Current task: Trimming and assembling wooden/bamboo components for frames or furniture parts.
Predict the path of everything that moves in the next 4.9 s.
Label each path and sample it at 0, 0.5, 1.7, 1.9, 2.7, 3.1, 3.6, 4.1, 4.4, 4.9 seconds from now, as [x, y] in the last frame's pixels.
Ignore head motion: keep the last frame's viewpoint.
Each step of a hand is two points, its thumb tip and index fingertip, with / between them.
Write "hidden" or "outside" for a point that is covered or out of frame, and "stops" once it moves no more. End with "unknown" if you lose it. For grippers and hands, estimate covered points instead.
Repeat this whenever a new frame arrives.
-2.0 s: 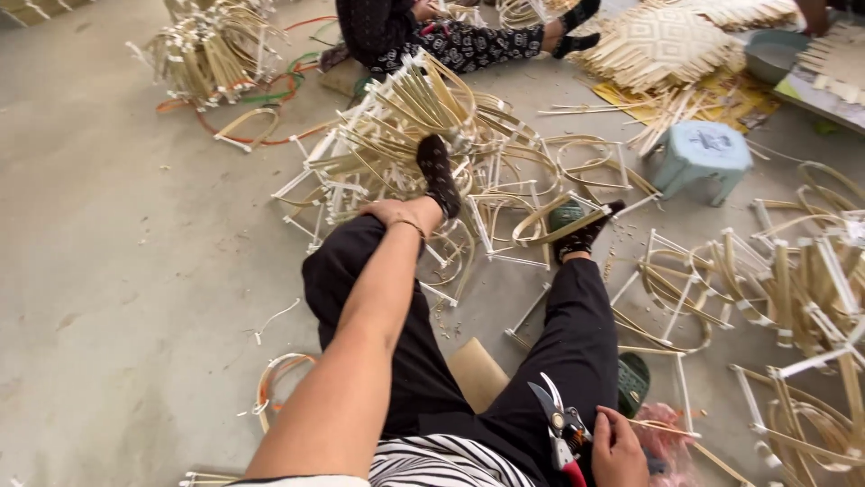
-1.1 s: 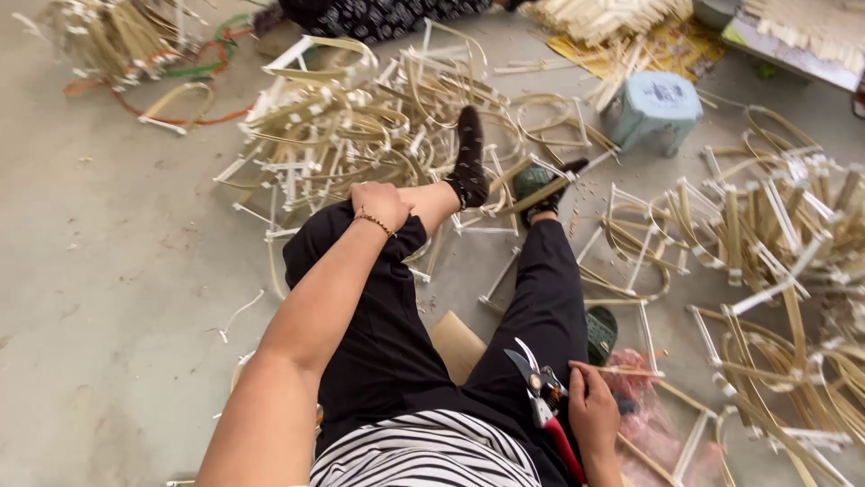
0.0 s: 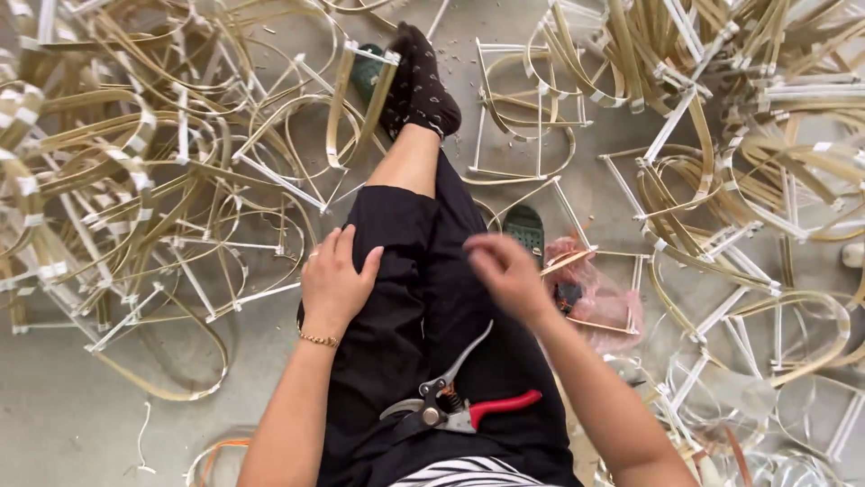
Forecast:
U-shaped bamboo frame with white crossbars: [522, 135] [522, 135] [516, 185] [518, 192] [494, 285] [437, 277] [436, 339] [445, 310] [423, 356] [373, 389]
left hand: [379, 254]/[350, 230] [379, 263]/[354, 240] [381, 268]/[361, 248] [384, 270]/[365, 251] [399, 306]/[359, 260] [373, 313]/[392, 308] [362, 318]/[386, 312] [351, 285]/[364, 271] [340, 271]/[352, 265] [302, 321]/[310, 293]
right hand: [475, 257]/[471, 247] [529, 211]/[541, 207] [509, 220]/[527, 214] [503, 231]/[507, 240] [567, 383]/[557, 365] [497, 445]/[504, 403] [475, 442]/[474, 436] [484, 414]/[472, 372] [450, 469]/[440, 425] [489, 425]/[482, 382]

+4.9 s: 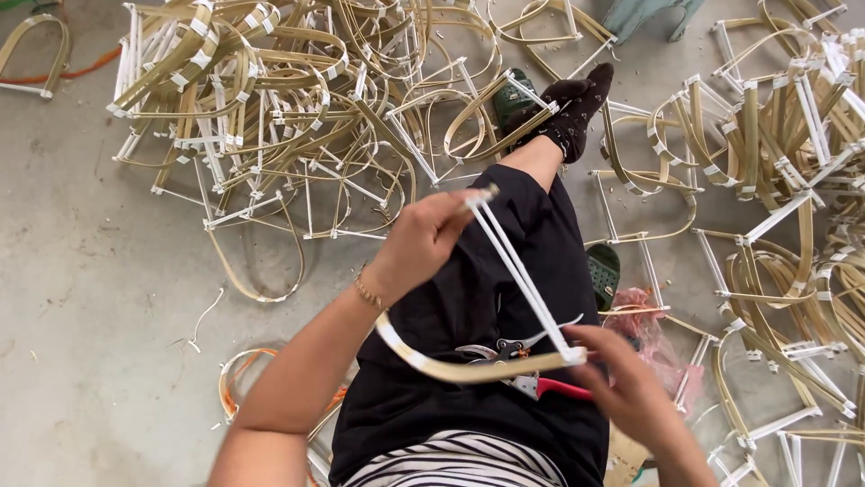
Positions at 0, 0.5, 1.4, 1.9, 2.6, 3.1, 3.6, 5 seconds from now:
red-handled pruning shears: [520, 368] [520, 368] [520, 368] [520, 368] [591, 363] [561, 362] [543, 346] [576, 340]
U-shaped bamboo frame with white crossbars: [480, 304] [433, 359] [435, 359] [447, 324] [422, 391] [444, 387] [439, 400] [411, 367]
left hand: [468, 214]/[481, 194] [507, 364]/[501, 362] [531, 379]/[526, 364] [522, 306]/[546, 278] [499, 295]/[521, 286] [501, 274]/[514, 269] [512, 293]/[522, 292] [511, 289]/[515, 296]
right hand: [570, 371]/[571, 336] [550, 377]/[543, 410] [534, 375]/[541, 403] [535, 391]/[546, 314] [591, 426]/[588, 394] [569, 417]/[567, 333] [552, 388]/[550, 318] [576, 376]/[583, 334]

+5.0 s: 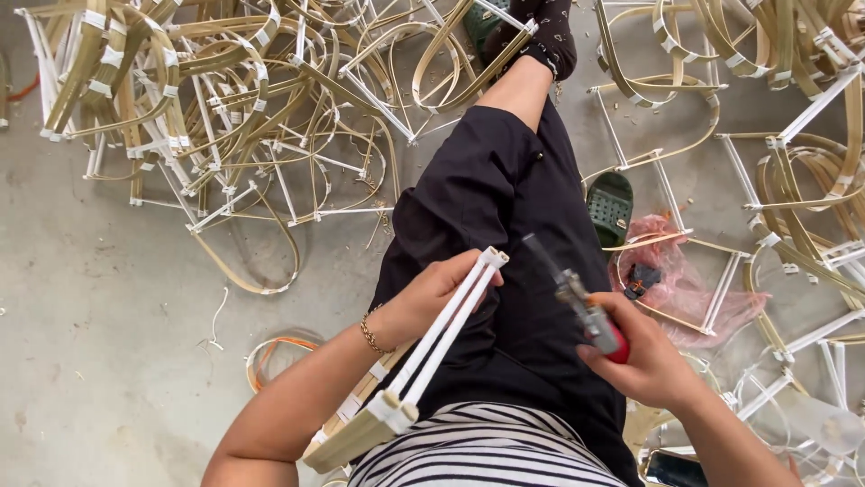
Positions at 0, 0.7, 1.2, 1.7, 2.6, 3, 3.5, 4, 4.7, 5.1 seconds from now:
red-handled pruning shears: [584, 306] [567, 334] [544, 336] [542, 337] [511, 318] [501, 330] stops
U-shaped bamboo frame with white crossbars: [412, 365] [424, 395] [430, 404] [428, 404] [428, 274] [206, 38] [206, 38] [206, 38] hidden hidden
U-shaped bamboo frame with white crossbars: [657, 124] [657, 124] [657, 124] [657, 124] [657, 124] [657, 124] [657, 124] [614, 111] [631, 174] [624, 193]
small dark piece of sandpaper: [641, 279] [641, 279] [641, 279] [641, 279] [641, 279] [641, 279] [641, 279] [641, 279] [641, 279] [616, 278]
left hand: [488, 282]/[495, 287] [487, 286]/[492, 290] [482, 295]/[499, 285] [484, 298]/[500, 286] [413, 184]/[426, 165] [91, 95]/[86, 81] [461, 188]/[446, 155] [459, 190]/[445, 162] [527, 207]/[525, 188] [535, 224]/[539, 199]
right hand: [583, 352]/[585, 305] [559, 389]/[542, 334] [556, 389]/[556, 306] [554, 393]/[555, 309] [540, 364]/[536, 290] [592, 288]/[597, 254] [594, 209]/[599, 200] [630, 141]/[645, 131] [658, 242]/[658, 237] [609, 274]/[624, 279]

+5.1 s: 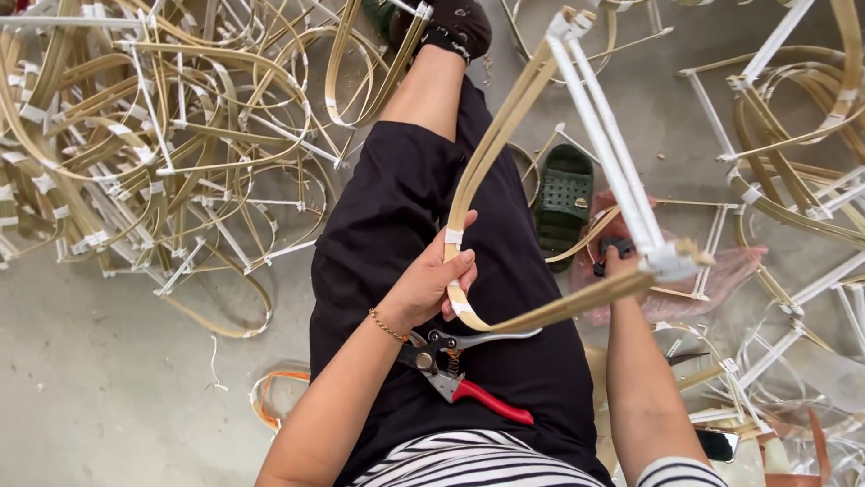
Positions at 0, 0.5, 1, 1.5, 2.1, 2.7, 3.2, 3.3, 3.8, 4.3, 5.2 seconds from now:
U-shaped bamboo frame with white crossbars: [561, 196] [470, 189] [496, 217] [546, 251] [648, 256] [548, 237] [580, 254] [581, 252] [538, 245] [600, 266] [502, 287]
small dark piece of sandpaper: [615, 252] [605, 259] [513, 210] [491, 244] [536, 285] [537, 262] [538, 245] [595, 193] [612, 236] [624, 266] hidden
left hand: [469, 252]/[476, 217] [457, 259]/[486, 243] [456, 306]/[473, 270] [450, 302]/[464, 269] [403, 356]/[415, 290] [476, 313]/[502, 295] [476, 318]/[499, 291] [481, 329]/[504, 299] [480, 312]/[500, 279] [439, 252]/[447, 231] [391, 235]/[433, 272]
right hand: [609, 246]/[628, 247] [604, 258]/[607, 231] [480, 216]/[526, 147] [472, 261]/[494, 195] [523, 272]/[519, 263] [532, 232]/[536, 213] [542, 214]/[567, 183] [564, 182]/[582, 161] [503, 280]/[504, 235] [619, 265]/[650, 225] [602, 327]/[590, 315]

